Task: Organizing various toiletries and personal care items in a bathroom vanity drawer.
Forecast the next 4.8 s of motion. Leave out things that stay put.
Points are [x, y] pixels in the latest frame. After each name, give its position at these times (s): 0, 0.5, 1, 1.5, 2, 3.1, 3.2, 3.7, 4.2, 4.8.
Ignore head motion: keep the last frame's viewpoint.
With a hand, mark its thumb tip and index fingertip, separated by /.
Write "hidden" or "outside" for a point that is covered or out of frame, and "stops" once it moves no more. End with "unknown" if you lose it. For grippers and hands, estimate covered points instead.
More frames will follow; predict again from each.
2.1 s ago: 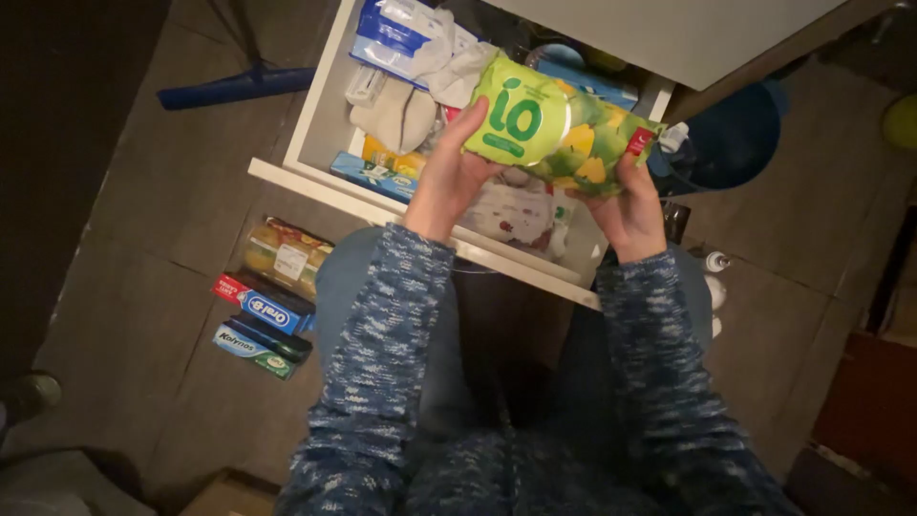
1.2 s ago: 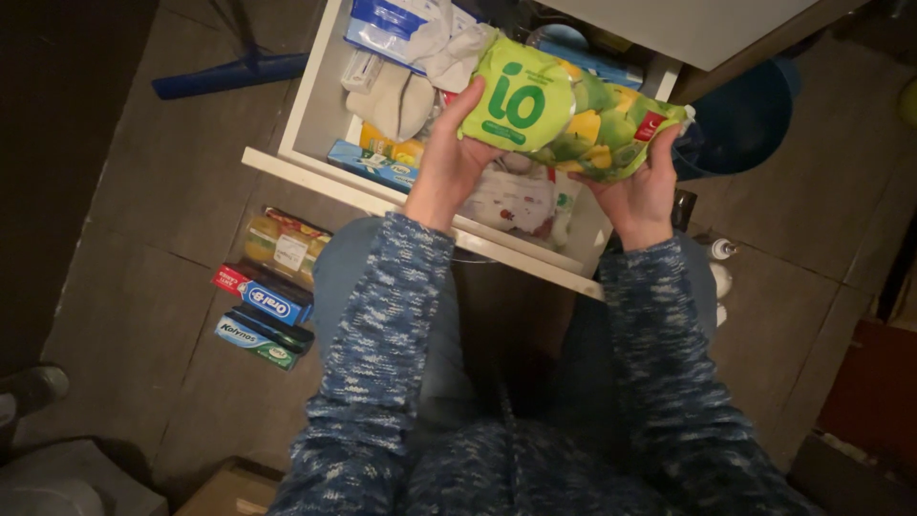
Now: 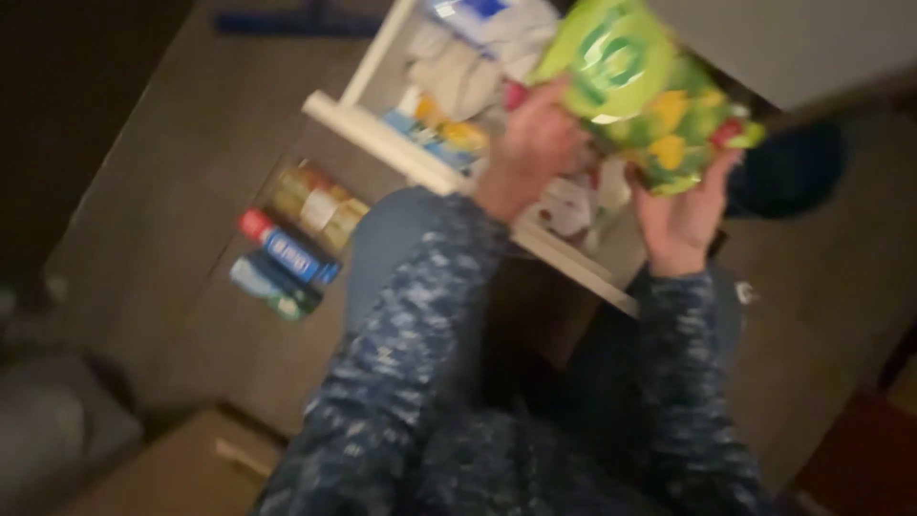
green io wipes pack: [645, 89] [283, 136] [311, 210] [299, 214] [296, 212] [324, 217] stops
small crumpled white tissue: hidden [470, 180] [470, 180] [470, 180] [470, 180] [885, 205] [902, 168] hidden hidden hidden
white and pink Kenia soap pack: [553, 210] [553, 210] [553, 210] [553, 210] [553, 210] [553, 210] [553, 210] [553, 210] [531, 206] [558, 200]
left hand: [551, 85]/[586, 67] [210, 146]/[195, 117] [276, 198]/[261, 200] [280, 204]/[264, 216] [296, 198]/[242, 209] [543, 182]/[546, 129] [565, 179]/[574, 130] [619, 79]/[626, 67] [548, 69]/[550, 66] [553, 74]/[549, 70]
right hand: [740, 150]/[692, 114] [584, 179]/[566, 90] [594, 176]/[562, 120] [615, 153]/[604, 122] [514, 190]/[521, 166] [871, 197]/[888, 201] [874, 203]/outside [668, 196]/[666, 182] [551, 224]/[543, 181] [578, 219]/[587, 189]

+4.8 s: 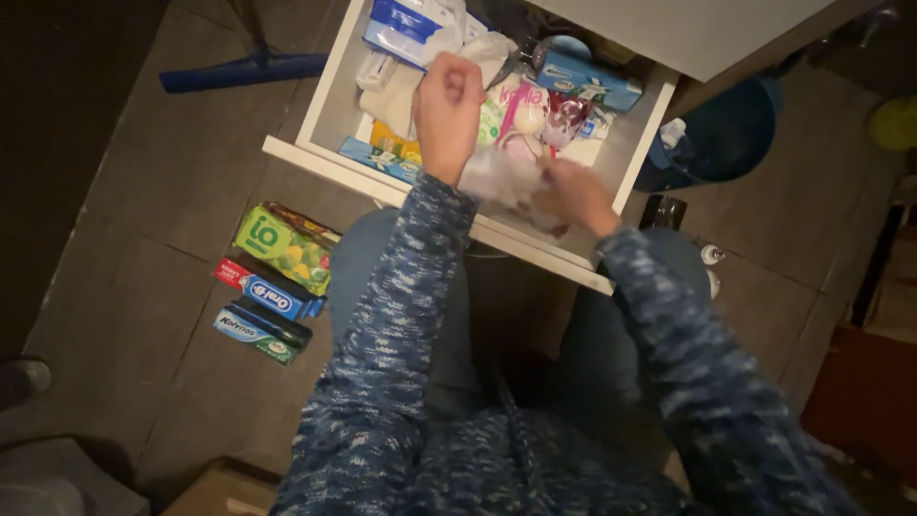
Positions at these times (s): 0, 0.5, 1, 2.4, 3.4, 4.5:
white and pink Kenia soap pack: [513, 183] [564, 86] [547, 127] outside hidden hidden
left hand: [475, 64]/[471, 61] [554, 113]/[568, 105] [531, 114]/[540, 116] outside unknown
right hand: [535, 197]/[538, 167] [576, 156]/[601, 125] [567, 117]/[551, 112] outside outside [550, 161]/[545, 155]

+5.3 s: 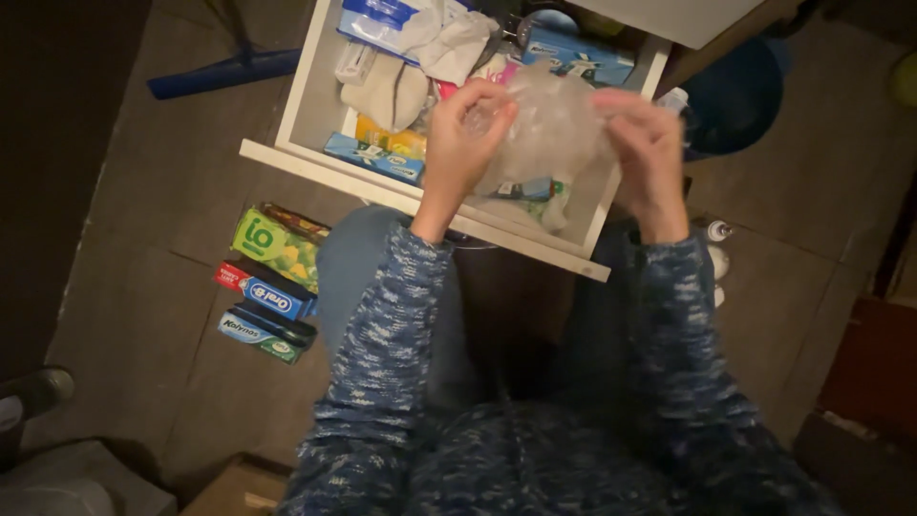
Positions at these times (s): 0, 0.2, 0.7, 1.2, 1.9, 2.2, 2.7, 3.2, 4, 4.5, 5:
clear plastic wrapper: [547, 126] [562, 132] [770, 106] [681, 108] stops
Kolynos toothpaste box: [516, 189] [516, 189] [516, 189] [516, 189] [539, 129] [539, 116] [421, 109] [165, 369] [268, 347] [265, 348] [246, 348]
left hand: [518, 112]/[513, 103] [546, 137]/[547, 114] [491, 83]/[497, 74] [453, 61]/[464, 63] [492, 85]/[485, 74] [483, 82]/[487, 93] [377, 116]/[339, 76] [132, 368]/[133, 355] [239, 346]/[243, 349] [235, 349]/[243, 357] [254, 330]/[253, 340]
right hand: [613, 119]/[612, 105] [580, 164]/[596, 147] [794, 136]/[848, 106] [545, 162]/[549, 150] [593, 116]/[576, 122] [660, 74]/[575, 113] [540, 119]/[494, 114] [270, 389]/[252, 312] [143, 443]/[134, 410] [191, 395]/[177, 376] [186, 400]/[167, 372]

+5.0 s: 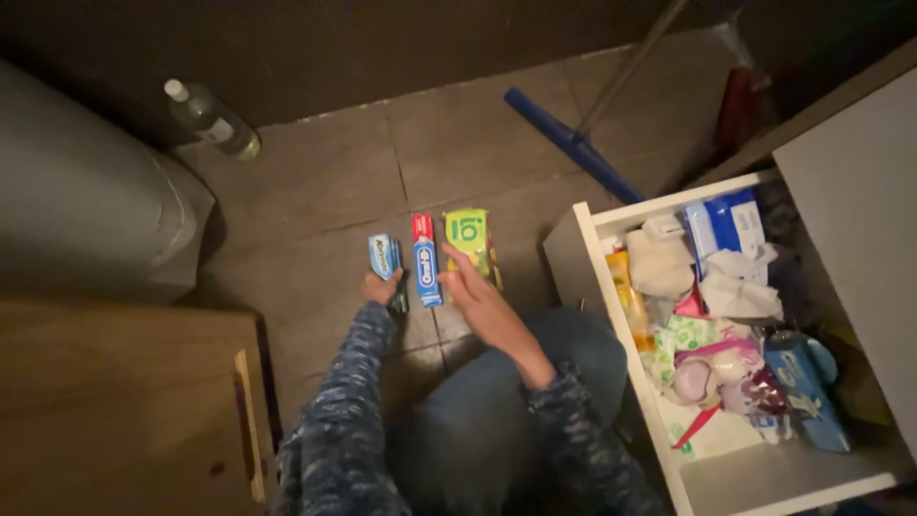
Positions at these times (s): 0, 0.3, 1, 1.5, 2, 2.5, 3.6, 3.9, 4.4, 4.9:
Kolynos toothpaste box: [384, 267] [392, 269] [449, 278] stops
large crumpled white tissue: [741, 284] [741, 284] [741, 284] [785, 281] [814, 345] [811, 397] [811, 408] [808, 408] [853, 444] [875, 417]
left hand: [406, 266]/[389, 267] [401, 257]/[373, 255] [808, 300]/[815, 303] [752, 263]/[761, 271] [792, 311]/[782, 293] [794, 381]/[789, 359] [813, 394]/[841, 381] [813, 400]/[836, 391] [844, 426]/[873, 412] [824, 416]/[840, 435]
right hand: [450, 276]/[446, 247] [474, 274]/[468, 244] [746, 262]/[763, 251] [734, 267]/[775, 240] [831, 372]/[858, 357] [887, 435]/outside [860, 369]/outside [820, 404]/[822, 385] [871, 454]/[876, 432] outside

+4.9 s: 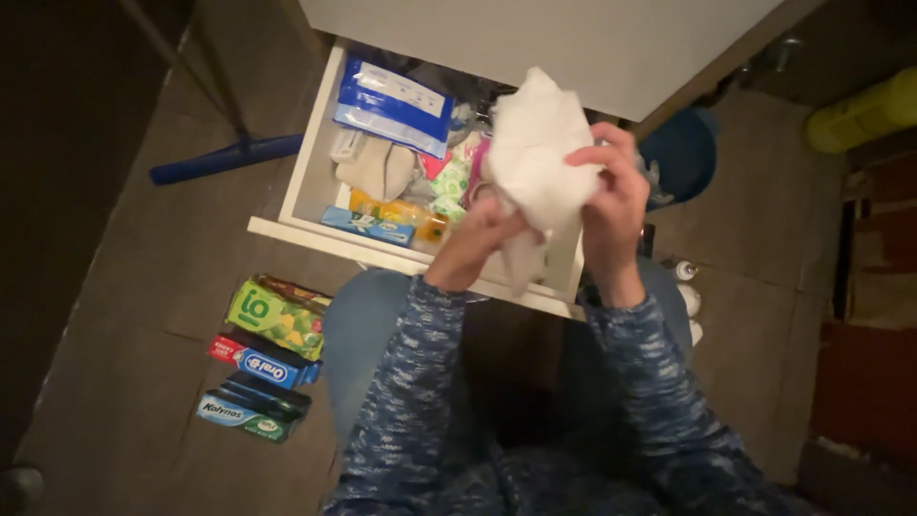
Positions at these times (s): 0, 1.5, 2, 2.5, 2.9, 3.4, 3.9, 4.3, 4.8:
large crumpled white tissue: [539, 161] [697, 158] [634, 152] stops
Kolynos toothpaste box: [548, 117] [548, 117] [548, 117] [532, 108] [531, 124] [516, 130] [507, 140] [502, 139] [154, 253]
left hand: [515, 201]/[540, 196] [507, 184]/[515, 191] [460, 106]/[466, 119] [409, 93]/[417, 104] [426, 102]/[431, 112] [470, 118]/[458, 109] [457, 136]/[448, 110] [451, 132]/[442, 108] [71, 256]/[74, 242]
right hand: [582, 188]/[575, 164] [689, 167]/[710, 147] [662, 147]/[660, 141] [550, 133]/[557, 109] [559, 143]/[561, 114] [548, 160]/[557, 133] [537, 169]/[566, 126] [528, 170]/[556, 129] [385, 193]/[378, 138]

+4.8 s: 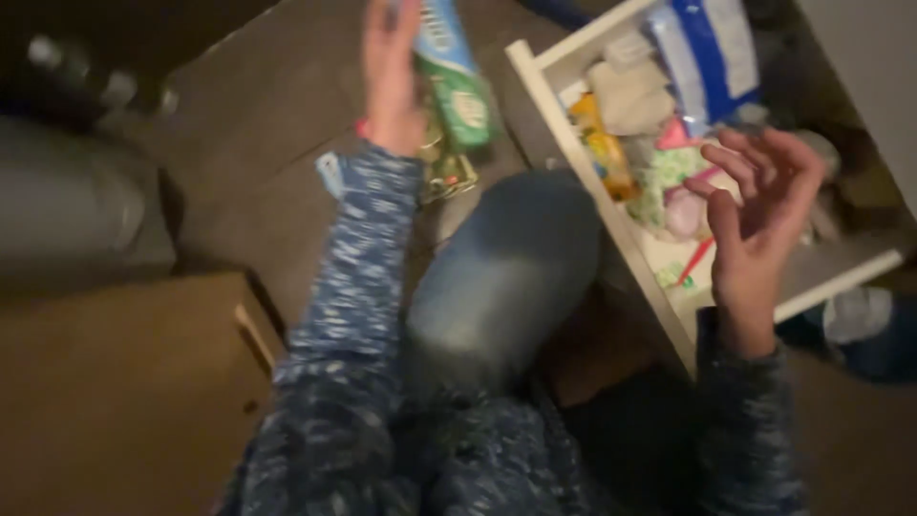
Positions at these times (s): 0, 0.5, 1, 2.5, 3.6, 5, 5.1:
Kolynos toothpaste box: [450, 64] [328, 191] [336, 192] [354, 183] [354, 183] hidden hidden
blue and white Deslafax pack: [705, 57] [705, 57] [705, 57] [705, 50] [727, 220] [653, 484] [628, 459]
left hand: [415, 16]/[418, 6] [304, 163]/[304, 171] [317, 170]/[315, 176] [662, 54]/[669, 40] [727, 186]/[724, 174] outside outside
right hand: [711, 189]/[766, 141] [547, 161]/[558, 120] [531, 162]/[541, 124] [718, 83]/[740, 54] [832, 261]/[829, 231] [672, 509]/[674, 503] [646, 488]/[641, 480]

